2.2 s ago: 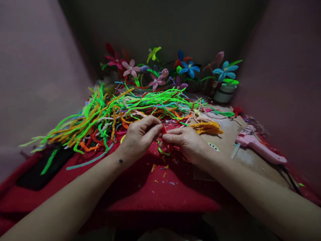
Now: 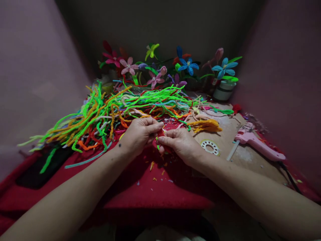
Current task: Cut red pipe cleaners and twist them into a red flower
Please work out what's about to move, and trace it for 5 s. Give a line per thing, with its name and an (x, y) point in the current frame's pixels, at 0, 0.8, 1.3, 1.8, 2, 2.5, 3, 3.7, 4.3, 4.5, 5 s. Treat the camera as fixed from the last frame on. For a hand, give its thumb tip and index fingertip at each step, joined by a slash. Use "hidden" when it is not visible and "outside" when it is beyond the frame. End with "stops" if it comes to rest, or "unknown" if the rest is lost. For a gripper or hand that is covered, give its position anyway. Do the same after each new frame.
red pipe cleaner petal: (160, 135) (169, 128) (170, 127) (169, 124) (169, 124) (168, 125) (168, 125) (169, 125) (169, 127) stops
left hand: (166, 124)/(157, 131) (164, 131)/(168, 129) (164, 133)/(169, 133) (163, 131)/(163, 134) (164, 130)/(163, 135) (164, 135)/(166, 137) (163, 133)/(164, 134) (164, 131)/(163, 134) (161, 133)/(162, 138) (161, 133)/(163, 137) (160, 134)/(165, 133)
right hand: (156, 140)/(163, 150) (167, 126)/(169, 128) (168, 126)/(170, 128) (166, 126)/(169, 130) (166, 127)/(168, 133) (165, 130)/(167, 135) (167, 132)/(165, 133) (168, 133)/(165, 128) (168, 137)/(163, 132) (168, 135)/(163, 130) (167, 134)/(166, 137)

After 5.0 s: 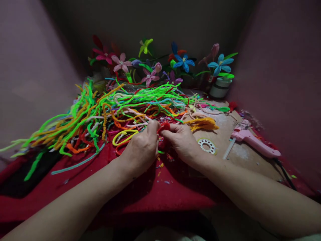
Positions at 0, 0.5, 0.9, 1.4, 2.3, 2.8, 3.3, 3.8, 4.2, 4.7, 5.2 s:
red pipe cleaner petal: (164, 127) (162, 129) (161, 127) (164, 127) (164, 128) (164, 128) (161, 127) (158, 122) stops
left hand: (155, 135)/(161, 134) (161, 141)/(159, 125) (164, 137)/(158, 133) (161, 137)/(159, 139) (163, 138)/(160, 139) (162, 133)/(160, 135) (161, 132)/(158, 134) (155, 129)/(151, 132) (160, 132)/(158, 134) (158, 130)/(159, 131) (160, 133)/(158, 133)
right hand: (162, 134)/(161, 137) (160, 138)/(157, 138) (158, 133)/(159, 134) (160, 129)/(161, 130) (160, 128)/(160, 128) (161, 126)/(162, 131) (161, 124)/(162, 129) (158, 129)/(163, 130) (160, 126)/(165, 129) (160, 125)/(160, 133) (156, 129)/(161, 136)

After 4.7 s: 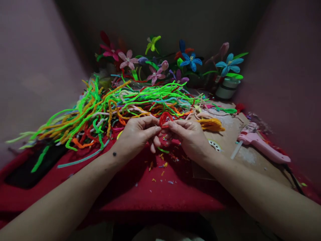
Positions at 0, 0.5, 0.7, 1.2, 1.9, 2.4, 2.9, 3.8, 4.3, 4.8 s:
red pipe cleaner petal: (166, 120) (165, 122) (168, 130) (168, 131) (166, 124) (164, 126) (162, 128) (164, 134) (163, 134) (161, 131)
left hand: (164, 129)/(165, 130) (166, 131)/(163, 131) (167, 136)/(165, 137) (165, 137)/(159, 138) (167, 132)/(164, 137) (163, 131)/(162, 126) (164, 132)/(167, 125) (165, 132)/(162, 135) (164, 129)/(163, 133) (163, 125)/(160, 131)
right hand: (167, 123)/(166, 131) (162, 127)/(167, 134) (168, 122)/(167, 123) (170, 121)/(171, 126) (164, 128)/(167, 131) (162, 133)/(169, 135) (158, 138)/(164, 147) (158, 140)/(166, 148) (158, 141)/(166, 147) (161, 138)/(163, 138)

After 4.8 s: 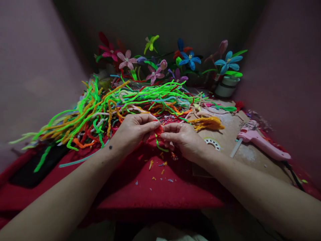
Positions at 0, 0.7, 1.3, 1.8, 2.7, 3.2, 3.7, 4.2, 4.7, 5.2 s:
red pipe cleaner petal: (160, 130) (160, 123) (159, 125) (161, 126) (165, 122) (167, 123) (161, 126) (160, 132) (159, 136) (160, 135)
left hand: (162, 123)/(159, 130) (165, 129)/(164, 129) (167, 131)/(162, 130) (168, 131)/(161, 132) (167, 131)/(163, 131) (164, 131)/(162, 137) (164, 133)/(162, 131) (164, 139)/(169, 133) (165, 133)/(164, 134) (160, 123)/(159, 129)
right hand: (160, 137)/(162, 137) (162, 131)/(165, 132) (160, 134)/(163, 135) (164, 132)/(167, 138) (165, 128)/(168, 131) (164, 127)/(170, 132) (159, 136)/(164, 140) (159, 143)/(163, 144) (157, 143)/(165, 146) (159, 145)/(167, 148)

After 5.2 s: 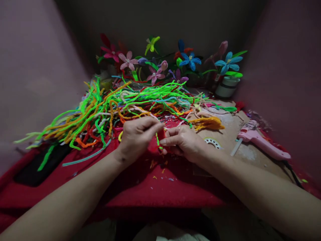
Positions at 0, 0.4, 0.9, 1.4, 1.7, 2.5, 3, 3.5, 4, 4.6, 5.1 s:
red pipe cleaner petal: (161, 135) (166, 123) (168, 122) (169, 122) (169, 121) (166, 124) (167, 124) (165, 124) (168, 122) (169, 125) (169, 125)
left hand: (161, 122)/(160, 129) (166, 132)/(162, 133) (171, 134)/(169, 134) (173, 135)/(173, 134) (166, 127)/(164, 134) (169, 134)/(166, 135) (167, 132)/(164, 138) (169, 131)/(164, 138) (166, 129)/(166, 129) (163, 130)/(165, 132) (165, 129)/(163, 135)
right hand: (159, 144)/(167, 147) (162, 130)/(170, 136) (164, 127)/(170, 128) (165, 126)/(168, 129) (167, 124)/(171, 128) (170, 120)/(172, 122) (167, 124)/(169, 132) (171, 118)/(171, 125) (166, 125)/(168, 127) (164, 129)/(166, 134) (164, 126)/(166, 133)

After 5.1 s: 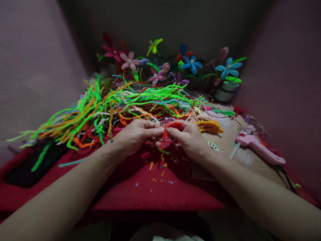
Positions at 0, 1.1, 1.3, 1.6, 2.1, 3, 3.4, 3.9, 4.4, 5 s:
red pipe cleaner petal: (171, 127) (170, 127) (170, 128) (173, 126) (172, 126) (168, 124) (171, 130) (168, 129) (166, 122) (163, 131)
left hand: (166, 131)/(164, 137) (159, 126)/(162, 129) (164, 134)/(162, 144) (162, 135)/(163, 139) (162, 125)/(165, 137) (169, 131)/(165, 142) (174, 138)/(170, 149) (170, 135)/(164, 146) (170, 128)/(167, 138) (163, 122)/(163, 122)
right hand: (166, 129)/(167, 136) (166, 130)/(168, 135) (164, 132)/(164, 135) (167, 129)/(173, 136) (168, 128)/(173, 135) (167, 123)/(167, 132) (171, 123)/(170, 130) (171, 120)/(173, 128) (174, 116)/(169, 126) (161, 133)/(169, 144)

